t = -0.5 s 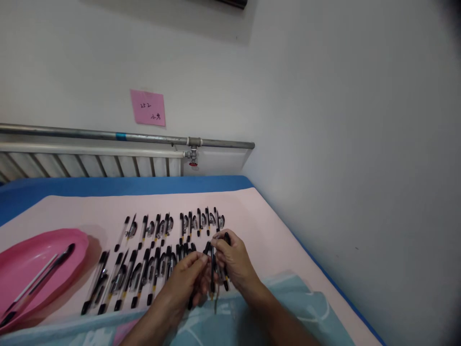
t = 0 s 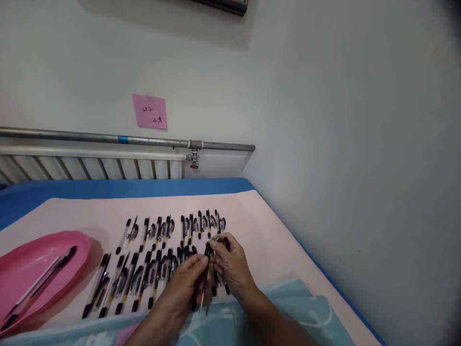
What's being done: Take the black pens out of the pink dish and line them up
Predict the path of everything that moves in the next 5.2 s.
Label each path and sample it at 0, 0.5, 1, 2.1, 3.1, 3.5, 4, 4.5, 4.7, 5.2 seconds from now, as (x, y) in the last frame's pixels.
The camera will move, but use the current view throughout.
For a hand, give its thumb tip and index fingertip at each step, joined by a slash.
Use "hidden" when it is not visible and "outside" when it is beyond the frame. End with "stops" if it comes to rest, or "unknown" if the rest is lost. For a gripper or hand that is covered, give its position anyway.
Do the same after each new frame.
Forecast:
black pen with clear barrel: (202, 271) (206, 273) (207, 286) (247, 262) (241, 257) stops
black and clear pen cap: (226, 243) (226, 246) (222, 248) (250, 234) (249, 244) (250, 242) (250, 241) (248, 251) (249, 256) (249, 257)
left hand: (210, 255)/(211, 264) (213, 257)/(212, 269) (214, 258)/(211, 271) (212, 256)/(214, 265) (216, 261)/(215, 270) (217, 264)/(217, 273) (218, 267)/(218, 277) (221, 271)/(218, 277) stops
right hand: (212, 239)/(215, 242) (212, 243)/(213, 241) (208, 247)/(208, 244) (242, 237)/(240, 236) (245, 249)/(242, 248) (248, 246)/(243, 243) (248, 245)/(243, 243) (251, 245)/(244, 245) (252, 247)/(245, 246) (248, 253)/(242, 253)

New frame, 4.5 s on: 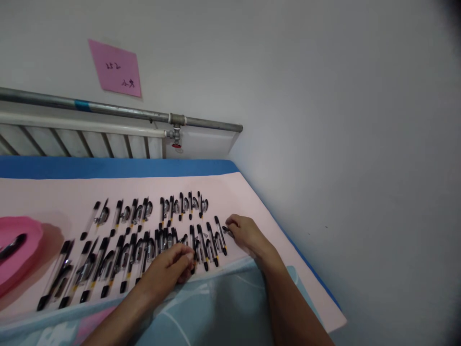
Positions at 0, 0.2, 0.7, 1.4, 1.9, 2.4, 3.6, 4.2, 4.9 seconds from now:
black pen with clear barrel: (5, 253) (5, 253) (5, 253) (5, 253) (5, 253) (5, 253) (96, 252) (194, 236) (189, 237)
black and clear pen cap: (17, 243) (17, 243) (17, 243) (17, 243) (17, 243) (17, 243) (143, 203) (196, 222) (192, 222)
left hand: (198, 252)/(196, 257) (197, 253)/(196, 258) (196, 253)/(195, 258) (195, 254)/(195, 258) (191, 251)/(194, 253) (153, 227)/(160, 224) (140, 214)/(147, 218) (197, 222)/(198, 227) (195, 222)/(198, 223)
right hand: (231, 224)/(224, 225) (232, 226)/(225, 226) (228, 232)/(222, 232) (229, 225)/(223, 223) (229, 222)/(223, 221) (230, 218)/(226, 217) (229, 207)/(224, 209) (202, 209)/(190, 215) (198, 210)/(190, 215)

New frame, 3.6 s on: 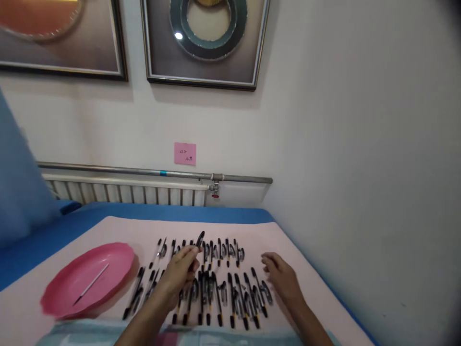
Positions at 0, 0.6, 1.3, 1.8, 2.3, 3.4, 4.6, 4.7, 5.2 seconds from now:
black pen with clear barrel: (192, 258) (235, 278) (231, 279) (226, 277) stops
black and clear pen cap: (200, 240) (236, 266) (232, 266) (259, 249) (243, 264) stops
left hand: (200, 246)/(202, 252) (237, 263)/(238, 271) (236, 263)/(237, 268) (231, 267)/(235, 275) (234, 271)/(232, 280) (232, 270)/(230, 284) stops
right hand: (264, 255)/(260, 256) (240, 252)/(231, 257) (238, 253)/(230, 258) (256, 245)/(256, 243) (232, 257)/(234, 263) (231, 256)/(232, 262) (228, 255)/(231, 262) (228, 255)/(230, 261) (229, 254)/(234, 261)

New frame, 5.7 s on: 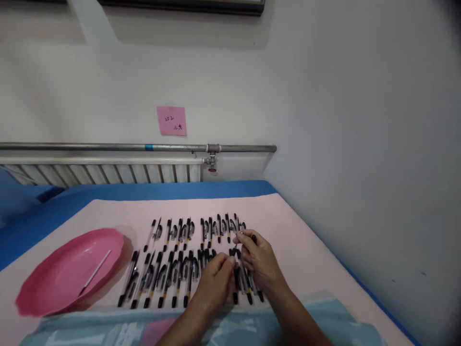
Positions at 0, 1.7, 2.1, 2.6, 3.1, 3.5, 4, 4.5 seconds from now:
black pen with clear barrel: (230, 261) (223, 270) (223, 269) (223, 273) (224, 271) (252, 245) (262, 220) (282, 230)
black and clear pen cap: (254, 238) (248, 244) (250, 243) (250, 243) (248, 246) (282, 228) (281, 206) (302, 206)
left hand: (236, 254)/(235, 268) (233, 252)/(227, 267) (233, 252)/(227, 268) (236, 256)/(230, 267) (235, 257)/(233, 265) (233, 252)/(239, 264) (230, 245)/(232, 255) (239, 256)/(241, 265)
right hand: (239, 232)/(240, 236) (233, 242)/(237, 242) (234, 242)/(239, 241) (235, 239)/(239, 240) (231, 242)/(234, 242) (264, 221)/(269, 224) (268, 201)/(273, 203) (284, 204)/(288, 204)

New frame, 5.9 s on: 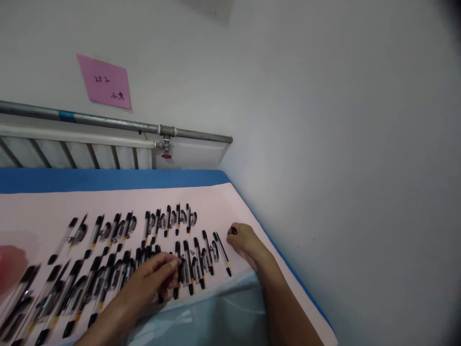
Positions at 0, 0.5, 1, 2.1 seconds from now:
black and clear pen cap: (233, 231) (231, 236) (227, 247) hidden
left hand: (182, 259)/(178, 270) (183, 260)/(179, 270) (182, 261)/(179, 271) (149, 237)/(178, 233)
right hand: (231, 237)/(228, 237) (231, 241)/(225, 240) (231, 242)/(226, 242) (252, 202)/(232, 205)

